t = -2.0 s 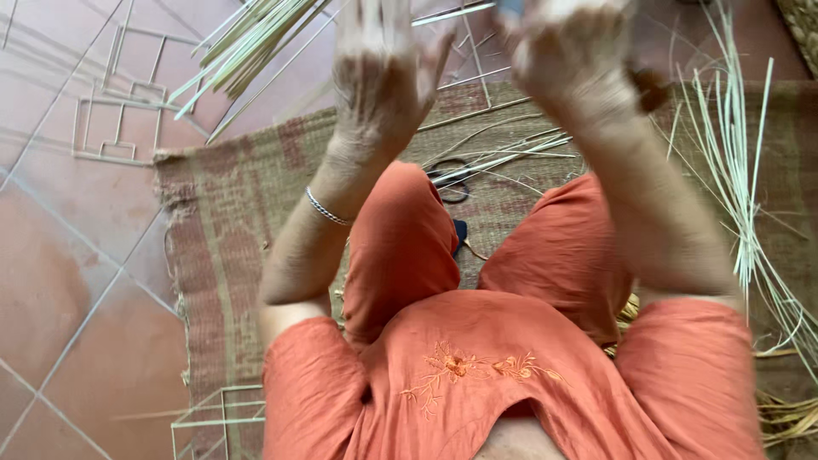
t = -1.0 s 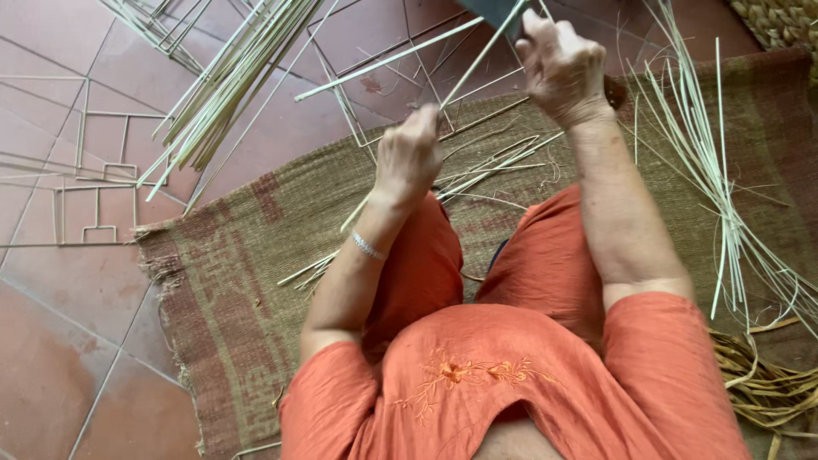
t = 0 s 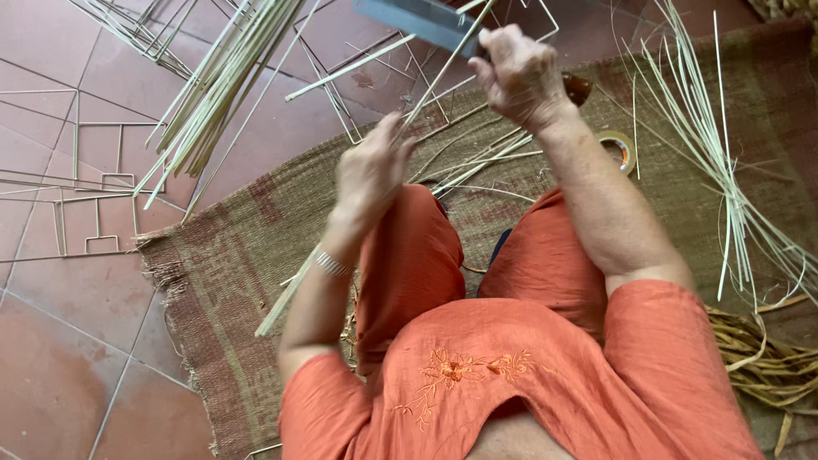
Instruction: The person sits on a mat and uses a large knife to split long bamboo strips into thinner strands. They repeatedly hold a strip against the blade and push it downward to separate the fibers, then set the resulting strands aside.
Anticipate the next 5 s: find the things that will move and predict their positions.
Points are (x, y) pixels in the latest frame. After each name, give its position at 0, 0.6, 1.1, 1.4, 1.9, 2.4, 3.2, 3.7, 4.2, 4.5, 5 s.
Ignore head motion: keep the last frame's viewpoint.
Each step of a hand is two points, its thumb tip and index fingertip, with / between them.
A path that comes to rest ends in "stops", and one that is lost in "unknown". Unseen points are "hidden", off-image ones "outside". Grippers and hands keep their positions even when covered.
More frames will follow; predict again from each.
large knife with wooden handle: (463, 38) (494, 37) (566, 73) (606, 92) (590, 70) (562, 75) (554, 69) (508, 75) (631, 72) (758, 93) (666, 102)
long pale bamboo strip: (390, 141) (392, 163) (356, 222) (365, 175) (382, 155) (382, 130) (393, 116) (386, 68) (376, 78) (370, 85) (360, 96)
left hand: (407, 141)/(395, 119) (421, 138)/(417, 139) (370, 204)/(365, 201) (364, 171)/(366, 170) (374, 160)/(377, 156) (345, 151)/(350, 151) (403, 115)/(405, 113) (374, 86)/(383, 87) unknown
right hand: (479, 54)/(492, 44) (515, 52)/(528, 47) (594, 18)/(591, 29) (642, 23)/(624, 38) (644, 26)/(603, 48) (612, 48)/(559, 64) (526, 75)/(515, 73) (488, 98)/(488, 110) (620, 97)/(617, 106) (738, 107)/(736, 107) (715, 72)/(659, 94)

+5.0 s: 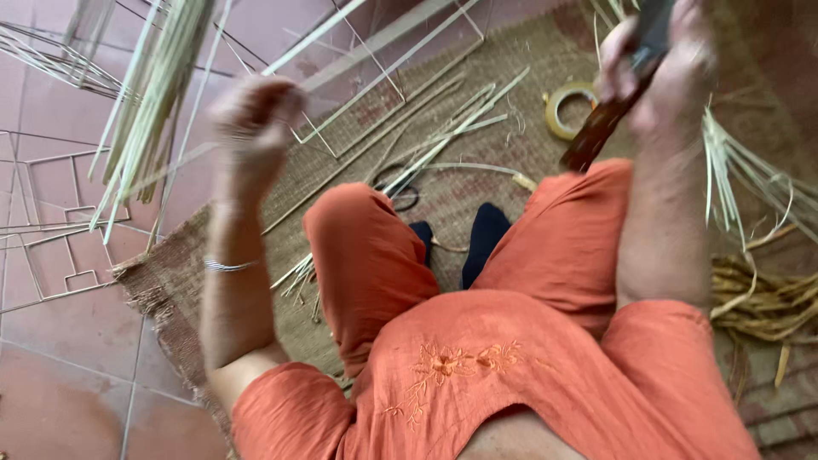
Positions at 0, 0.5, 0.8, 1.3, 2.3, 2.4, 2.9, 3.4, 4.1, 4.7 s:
large knife with wooden handle: (645, 45) (535, 47) (533, 47) (465, 94) (436, 141) (437, 142) (431, 144) (427, 143) (458, 123) (419, 133)
long pale bamboo strip: (300, 92) (329, 140) (288, 166) (274, 198) (300, 220) (301, 220) (297, 214) (299, 210) (330, 190) (325, 196)
left hand: (293, 94)/(291, 91) (344, 139)/(345, 134) (345, 142)/(348, 133) (400, 136)/(400, 129) (399, 171)/(399, 160) (398, 169)/(400, 160) (398, 170)/(394, 167) (405, 168)/(395, 168) (400, 158)/(396, 155) (404, 157)/(401, 158)
right hand: (699, 2)/(637, 36) (494, 75)/(488, 84) (488, 67)/(481, 81) (485, 105)/(434, 77) (468, 166)/(408, 150) (468, 166)/(408, 151) (464, 171)/(407, 156) (461, 177)/(409, 156) (484, 128)/(409, 128) (454, 134)/(397, 152)

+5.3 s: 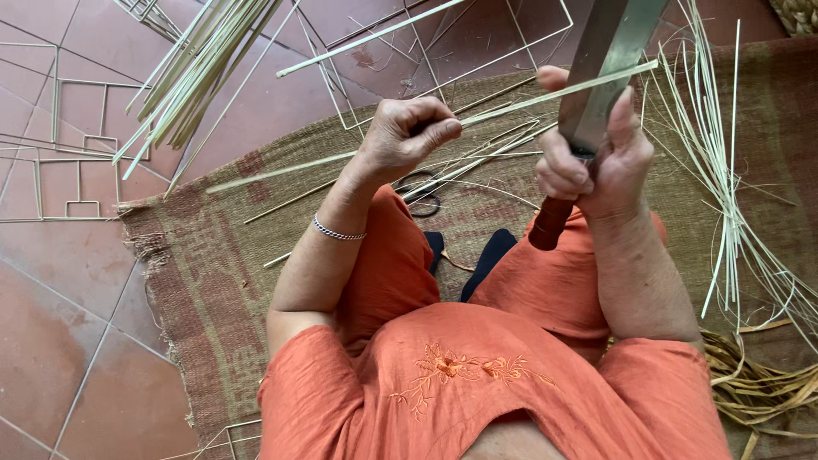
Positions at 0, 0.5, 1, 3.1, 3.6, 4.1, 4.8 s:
large knife with wooden handle: (596, 96) (497, 109) (578, 87) (469, 119) (440, 160) (568, 81) (625, 67)
long pale bamboo strip: (441, 125) (469, 129) (543, 92) hidden hidden (312, 83) (397, 62)
left hand: (459, 127)/(458, 127) (477, 129)/(474, 129) (459, 120)/(458, 124) unknown
right hand: (636, 89)/(545, 81) (533, 119)/(465, 125) (613, 88)/(533, 93) (478, 97)/(476, 136) (454, 153)/(451, 175) (594, 70)/(549, 62) (665, 54)/(598, 51)

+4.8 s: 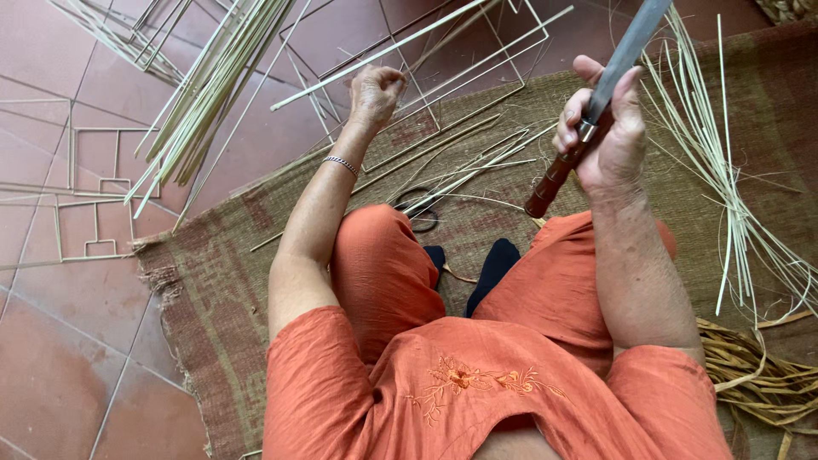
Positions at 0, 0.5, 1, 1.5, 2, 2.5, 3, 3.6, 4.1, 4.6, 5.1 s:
large knife with wooden handle: (606, 89) (504, 106) (503, 108) (580, 93) (493, 125) (564, 103) (547, 110) (523, 126) (486, 144) (490, 151) (491, 154)
long pale bamboo strip: (394, 92) (452, 111) (459, 129) (462, 127) (423, 158) (374, 177) (334, 187) (344, 185) (343, 199) (347, 196) (347, 194)
thin pale bamboo strand: (396, 87) (379, 144) stops
left hand: (402, 80)/(402, 77) (459, 117)/(464, 107) (451, 137)/(453, 136) (408, 152)/(409, 153) (450, 144)/(456, 129) (432, 142)/(439, 138) (416, 131)/(425, 128) (417, 137)/(427, 138) (447, 140)/(453, 138) (449, 150)/(451, 147) (454, 151)/(453, 151)
right hand: (642, 76)/(580, 76) (516, 125)/(520, 72) (521, 126)/(524, 98) (584, 96)/(595, 71) (508, 137)/(515, 114) (568, 88)/(568, 66) (535, 128)/(553, 72) (550, 121)/(491, 101) (520, 135)/(459, 133) (521, 149)/(460, 138) (520, 152)/(462, 143)

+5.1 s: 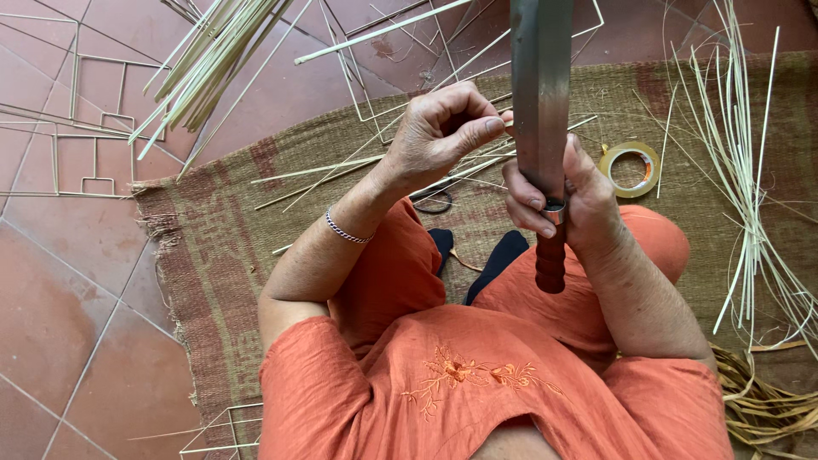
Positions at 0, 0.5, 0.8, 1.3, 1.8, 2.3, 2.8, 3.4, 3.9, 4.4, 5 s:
long pale bamboo strip: (377, 157) (367, 153) (366, 152) (353, 148) (358, 160) (353, 171) (382, 140) (373, 140) (375, 154) (368, 160) (394, 161)
left hand: (498, 126)/(494, 127) (501, 127)/(492, 128) (500, 129)/(491, 130) (501, 124)/(494, 122) (497, 125)/(482, 125) (498, 121)/(482, 128) (491, 123)/(482, 123) (496, 126)/(481, 129) (497, 126)/(482, 131) (484, 132)/(473, 135) (489, 132)/(477, 139)
right hand: (576, 135)/(509, 118) (571, 138)/(504, 117) (569, 135)/(502, 121) (574, 120)/(503, 122) (575, 116)/(503, 120) (564, 115)/(503, 131) (585, 111)/(504, 114) (564, 120)/(502, 128) (563, 116)/(500, 133) (578, 116)/(493, 122) (565, 116)/(495, 125)

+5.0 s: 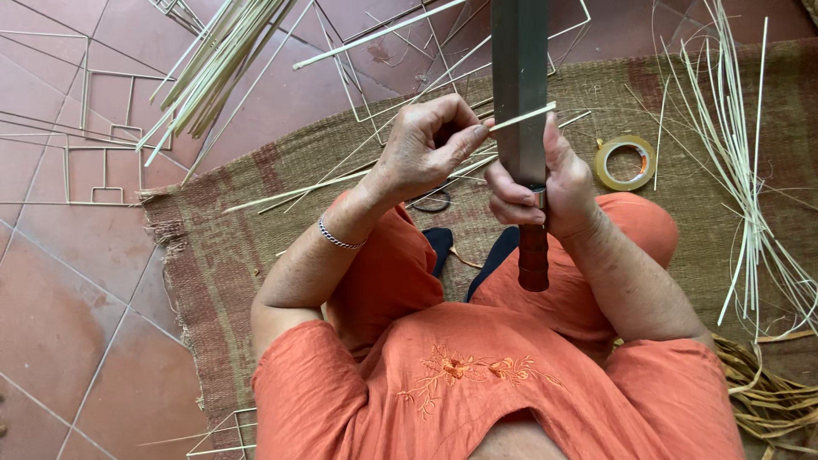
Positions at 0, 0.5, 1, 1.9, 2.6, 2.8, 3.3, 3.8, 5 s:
large knife with wooden handle: (521, 128) (517, 207) (572, 383) (569, 344) (516, 328) (519, 325) (619, 186) (612, 139) (652, 95)
long pale bamboo strip: (390, 162) (397, 187) (440, 284) (476, 270) (478, 272) (483, 271) (480, 227) (485, 186) (473, 101)
left hand: (484, 130)/(472, 138) (470, 240)/(465, 233) (473, 373)/(497, 363) (493, 288)/(442, 256) (489, 284)/(444, 258) (490, 285)/(443, 259) (457, 218)/(442, 208) (499, 192)/(441, 178) (474, 97)/(448, 102)
right hand: (558, 112)/(489, 124) (568, 223)/(535, 279) (612, 353)/(536, 391) (628, 320)/(513, 289) (584, 321)/(512, 273) (578, 320)/(512, 271) (648, 231)/(536, 228) (662, 132)/(568, 130) (709, 62)/(643, 67)

